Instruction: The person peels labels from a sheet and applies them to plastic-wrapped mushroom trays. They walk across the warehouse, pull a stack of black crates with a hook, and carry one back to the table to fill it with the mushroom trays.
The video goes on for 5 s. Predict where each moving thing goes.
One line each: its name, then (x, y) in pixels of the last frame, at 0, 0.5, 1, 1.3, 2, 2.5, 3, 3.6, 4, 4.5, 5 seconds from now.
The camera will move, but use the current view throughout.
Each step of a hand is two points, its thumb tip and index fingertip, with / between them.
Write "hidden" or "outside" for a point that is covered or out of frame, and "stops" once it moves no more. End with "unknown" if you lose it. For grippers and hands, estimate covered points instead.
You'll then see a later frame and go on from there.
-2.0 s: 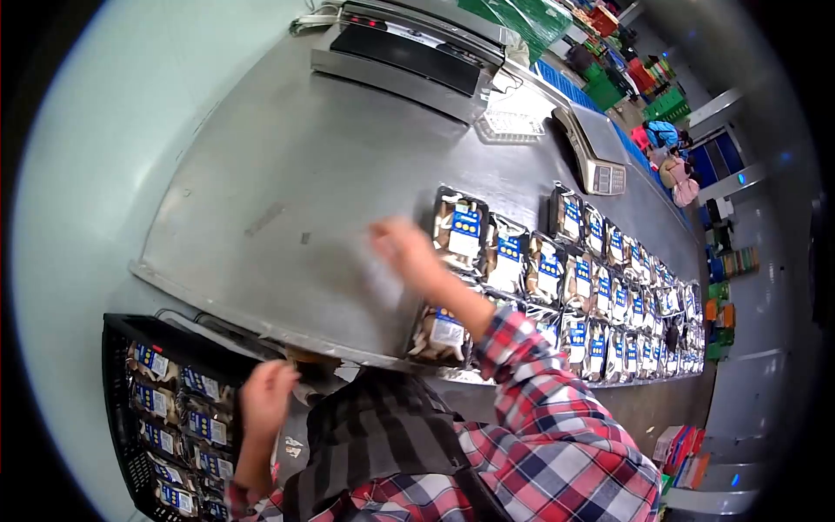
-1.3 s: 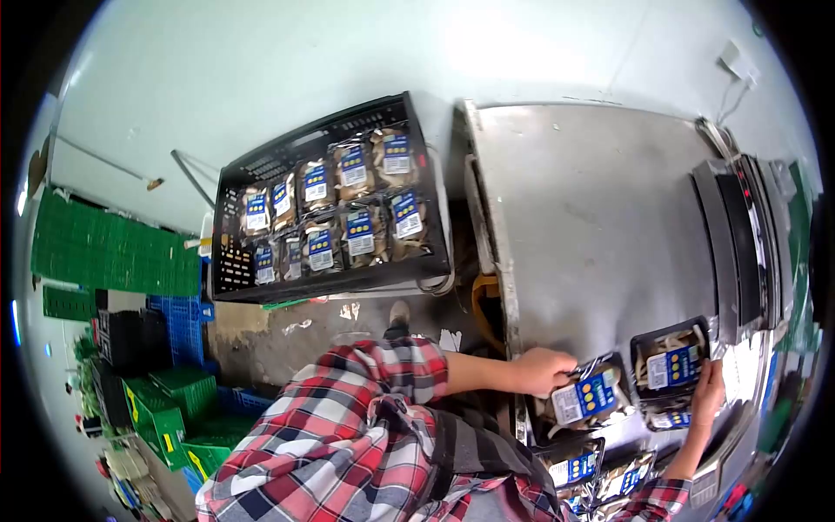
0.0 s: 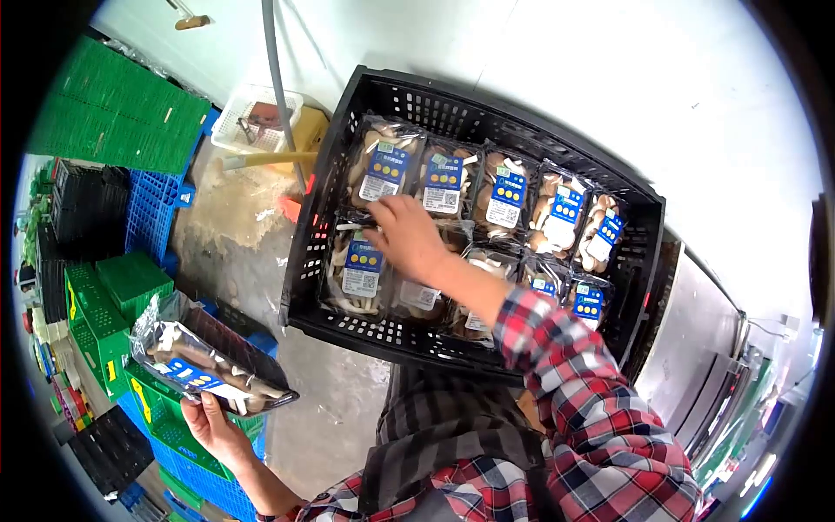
wrapped mushroom tray: (209, 361) (217, 328) (308, 321) (604, 259) hidden hidden hidden (612, 236) stops
wrapped mushroom tray: (562, 509) (562, 509) (562, 509) (562, 509) (562, 509) (590, 490) (633, 497) (663, 467) (616, 272) (488, 189) (515, 191)
wrapped mushroom tray: (533, 510) (533, 510) (533, 510) (533, 510) (533, 510) (536, 501) (560, 499) (619, 463) (612, 276) (608, 270) (534, 266)
left hand: (205, 397)/(205, 394) (204, 363)/(206, 361) (277, 340)/(275, 345) (555, 247)/(537, 247) (630, 458)/(628, 453) (595, 479)/(598, 475) (642, 492)/(638, 485) (657, 473)/(660, 458) (597, 285)/(589, 259) (471, 190)/(452, 176) (565, 263)/(545, 229)
right hand: (369, 240)/(371, 217) (422, 244)/(417, 233) (474, 240)/(473, 230) (652, 357)/(653, 348) outside outside outside (632, 494)/(633, 483) (651, 323)/(645, 305) (645, 284)/(636, 271) (596, 285)/(593, 259)

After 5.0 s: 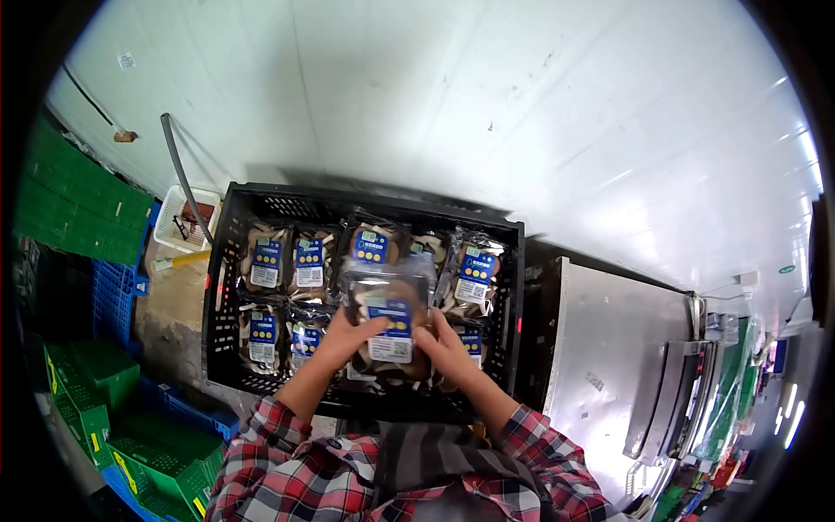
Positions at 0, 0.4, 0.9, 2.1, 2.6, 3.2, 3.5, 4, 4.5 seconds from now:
wrapped mushroom tray: hidden hidden hidden hidden outside (576, 470) (310, 310) (255, 251) (258, 246)
wrapped mushroom tray: (388, 320) (282, 254) (287, 258) (298, 246) (301, 250) stops
left hand: (378, 315)/(369, 289) (269, 246)/(270, 245) (314, 259)/(294, 228) (311, 261)/(287, 240) (293, 237)/(309, 221) (536, 479)/(542, 435) (306, 326)/(280, 297) (244, 241)/(236, 217) (240, 251)/(239, 218)
right hand: (419, 328)/(427, 304) (434, 289)/(450, 258) (455, 257)/(470, 237) (480, 386)/(500, 363) outside (569, 464)/(570, 470) (433, 427)/(432, 414) (405, 410)/(406, 405) (307, 291)/(295, 299)

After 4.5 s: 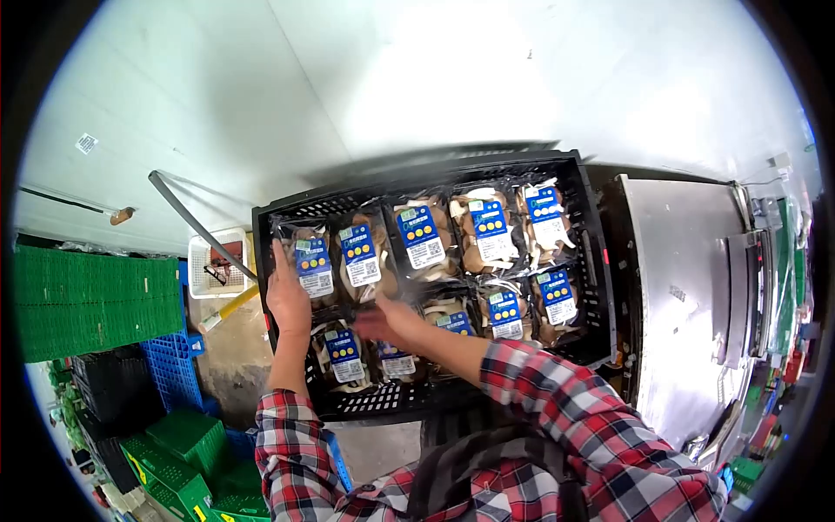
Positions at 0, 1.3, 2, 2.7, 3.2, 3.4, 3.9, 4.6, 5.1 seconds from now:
wrapped mushroom tray: hidden hidden (636, 507) (636, 507) (656, 483) (657, 480) (642, 501) (675, 431) (508, 322)
wrapped mushroom tray: hidden hidden outside outside (610, 520) stops
wrapped mushroom tray: hidden hidden outside outside outside outside outside (674, 441) (558, 310)
left hand: (290, 278)/(276, 244) (387, 260)/(376, 227) (570, 327)/(573, 298) (654, 483)/(651, 474) (657, 476)/(658, 467) (663, 469)/(660, 460) (650, 506)/(643, 498) (673, 449)/(673, 413) (501, 330)/(492, 321)
right hand: (379, 291)/(367, 304) (485, 232)/(488, 203) (667, 386)/(685, 372) outside outside outside outside (670, 463)/(668, 451) (585, 324)/(584, 312)

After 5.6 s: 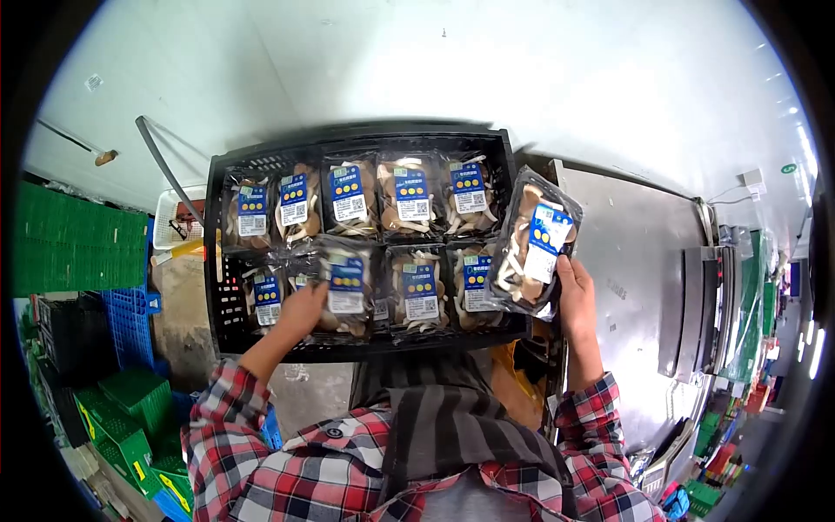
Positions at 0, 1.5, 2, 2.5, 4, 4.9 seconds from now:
wrapped mushroom tray: (344, 281) hidden hidden hidden outside outside
wrapped mushroom tray: (538, 244) hidden hidden hidden (539, 471) (539, 471)
wrapped mushroom tray: (641, 466) (641, 466) (641, 466) (611, 405) (271, 294) hidden
wrapped mushroom tray: (629, 490) (629, 490) (634, 487) (644, 427) (531, 253) (510, 206)

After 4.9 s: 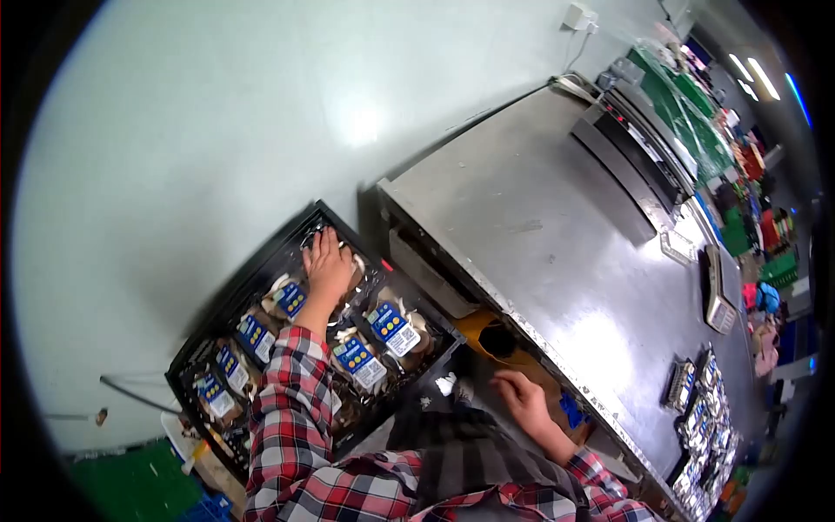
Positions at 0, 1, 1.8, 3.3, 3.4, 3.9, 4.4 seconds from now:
black plastic crate: (313, 346) (316, 343) hidden (393, 452) stops
wrapped mushroom tray: (333, 265) (525, 376) stops
wrapped mushroom tray: (680, 385) (680, 385) (680, 385) (680, 385) (641, 400) (615, 387) (625, 426)
wrapped mushroom tray: (686, 425) (686, 425) (686, 425) (634, 361) (638, 361) (616, 374) (643, 367)
left hand: (344, 249)/(330, 229) (204, 419)/(207, 425) unknown
right hand: (503, 386)/(500, 377) (389, 285)/(401, 273) unknown

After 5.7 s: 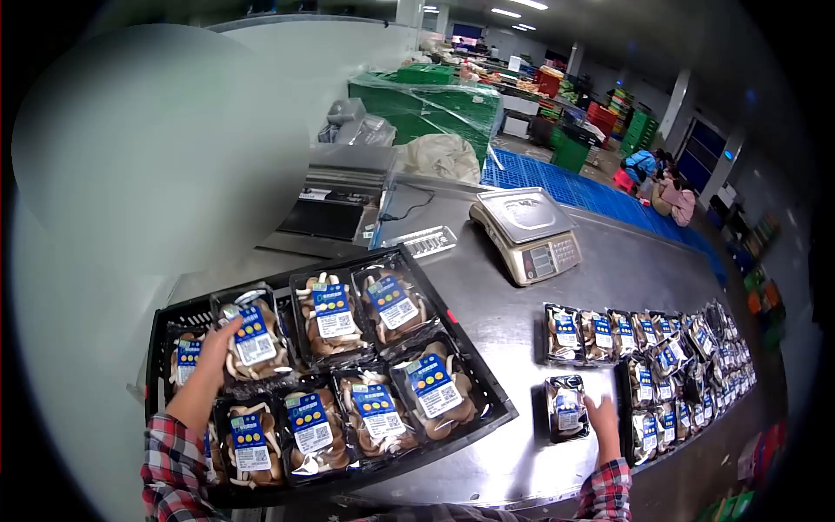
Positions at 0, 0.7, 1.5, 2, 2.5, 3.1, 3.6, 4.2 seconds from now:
wrapped mushroom tray: (566, 407) (554, 384) (216, 353) (224, 350) (232, 348) (232, 348) (232, 348) hidden
wrapped mushroom tray: (252, 333) (279, 336) stops
wrapped mushroom tray: (564, 333) (564, 333) (566, 322) (217, 333) (191, 347) (181, 349) (191, 353) hidden
left hand: (240, 319)/(247, 319) (556, 394)/(554, 334) (203, 343)/(188, 330) (196, 347)/(184, 316) (181, 343)/(168, 326) (201, 361)/(191, 333) (220, 346)/(208, 319) (221, 340)/(204, 314)
right hand: (584, 399)/(603, 399) (561, 421)/(555, 407) (579, 350)/(572, 351) (265, 372)/(263, 382) (292, 413)/(294, 405) (254, 376)/(235, 356) (338, 305)/(338, 275) (441, 305)/(439, 276)

